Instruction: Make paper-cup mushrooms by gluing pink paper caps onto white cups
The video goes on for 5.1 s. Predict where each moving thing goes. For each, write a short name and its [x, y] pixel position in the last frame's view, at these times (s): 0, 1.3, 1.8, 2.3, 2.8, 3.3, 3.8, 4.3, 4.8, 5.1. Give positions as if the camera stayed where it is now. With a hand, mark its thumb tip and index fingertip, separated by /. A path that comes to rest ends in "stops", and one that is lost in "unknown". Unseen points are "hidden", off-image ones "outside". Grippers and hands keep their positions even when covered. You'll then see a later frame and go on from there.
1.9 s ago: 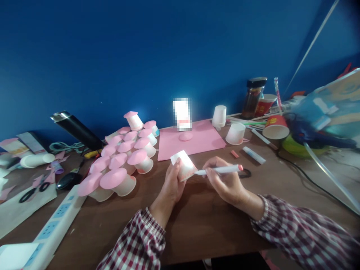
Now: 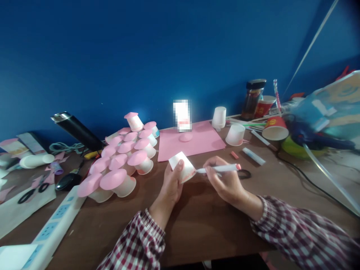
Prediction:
white paper cup: [183, 167] [178, 166] [179, 167] [180, 167] [181, 168] [182, 169] [190, 171] [192, 173] stops
white marker with pink end: [218, 169] [208, 169] [217, 163] [225, 158] [232, 154] stops
white-blue glue tube: [254, 156] [254, 156] [254, 156] [253, 155] [251, 154] [250, 154] [250, 166] [209, 149] [211, 151] [210, 156]
left hand: [182, 160]/[184, 159] [172, 155]/[178, 156] [172, 157]/[179, 157] [172, 158]/[179, 158] [174, 159]/[180, 159] [176, 160]/[180, 159] [192, 169]/[186, 157] [198, 175]/[189, 158] [200, 176]/[191, 161] [201, 178]/[193, 160]
right hand: [207, 168]/[205, 172] [213, 168]/[201, 161] [227, 158]/[222, 158] unknown

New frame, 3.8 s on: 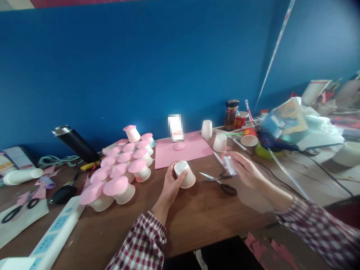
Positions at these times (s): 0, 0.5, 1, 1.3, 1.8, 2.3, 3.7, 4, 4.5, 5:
white-blue glue tube: [229, 166] [199, 154] [201, 156] [200, 160] [202, 162] [201, 165] [203, 164] [202, 166] stops
left hand: [187, 172]/[181, 163] [191, 177]/[184, 163] stops
right hand: [231, 160]/[223, 156] [196, 155]/[196, 161] [200, 154]/[204, 163] [199, 157]/[198, 161] [198, 163]/[199, 164] [198, 167]/[197, 166] [199, 165]/[201, 166] [199, 168]/[199, 167] [199, 172]/[198, 170] [199, 172]/[199, 171]

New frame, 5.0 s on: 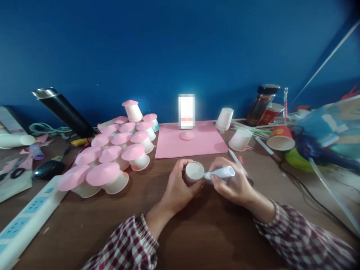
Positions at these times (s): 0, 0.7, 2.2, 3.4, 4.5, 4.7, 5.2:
white-blue glue tube: [220, 173] [226, 166] [218, 184] [219, 176] [219, 178] [220, 178] [225, 175]
left hand: [203, 179]/[194, 165] [206, 180]/[194, 164] [207, 179]/[192, 164] [207, 180]/[191, 163] [199, 167]/[192, 164] stops
right hand: [212, 176]/[213, 175] [218, 167]/[218, 166] [213, 183]/[209, 179] [215, 179]/[213, 174] [214, 181]/[212, 176] [214, 181]/[212, 176] [218, 178]/[216, 172]

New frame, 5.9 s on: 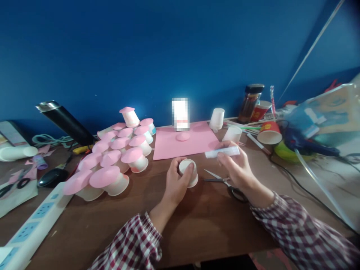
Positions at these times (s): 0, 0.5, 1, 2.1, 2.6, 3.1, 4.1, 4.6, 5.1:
white-blue glue tube: [222, 152] [255, 158] [250, 159] [247, 164] stops
left hand: [191, 164]/[187, 161] [200, 177]/[188, 161] [198, 176]/[187, 162] [198, 176]/[191, 163] [198, 176]/[190, 163] [197, 177]/[190, 163] [197, 176]/[190, 162] [196, 176]/[188, 161] [200, 178]/[187, 158]
right hand: [217, 152]/[216, 150] [250, 162]/[249, 150] [251, 163]/[248, 150] [204, 172]/[194, 172] [204, 171]/[194, 171] [206, 174]/[194, 172] [207, 178]/[195, 170] [197, 149]/[198, 150] [182, 137]/[183, 135]

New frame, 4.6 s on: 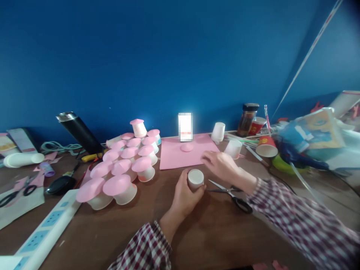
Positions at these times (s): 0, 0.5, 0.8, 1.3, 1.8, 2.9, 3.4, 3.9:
pink paper cone cap: [187, 147] [187, 147] [201, 141] [219, 165] [211, 218] [178, 157] [176, 158] [185, 153]
black-handled scissors: [231, 194] [231, 194] [231, 194] [231, 194] [227, 191] [236, 194] [204, 156] [202, 167]
left hand: [203, 185]/[195, 171] [206, 188]/[193, 168] [209, 188]/[192, 167] [187, 177]/[187, 178] [209, 210]/[208, 202] [178, 157]/[174, 157] [178, 156]/[173, 158] [187, 151]/[184, 153]
right hand: [203, 159]/[203, 161] [187, 148]/[188, 146] [198, 141]/[196, 139] [223, 165]/[222, 156] [234, 201]/[223, 188] [251, 198]/[239, 190] [202, 160]/[199, 152] [201, 166]/[196, 163]

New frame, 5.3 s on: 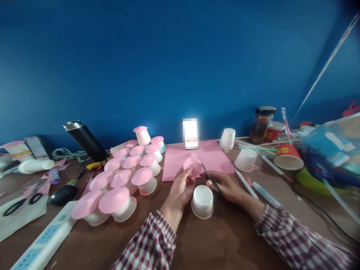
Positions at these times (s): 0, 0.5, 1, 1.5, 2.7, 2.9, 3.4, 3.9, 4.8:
right hand: [206, 181]/[199, 177] [206, 181]/[200, 179] [206, 181]/[199, 177] [205, 180]/[201, 180] [204, 181]/[202, 182] [204, 181]/[203, 183] [206, 181]/[201, 181] [205, 182]/[201, 182] [205, 181]/[203, 184]

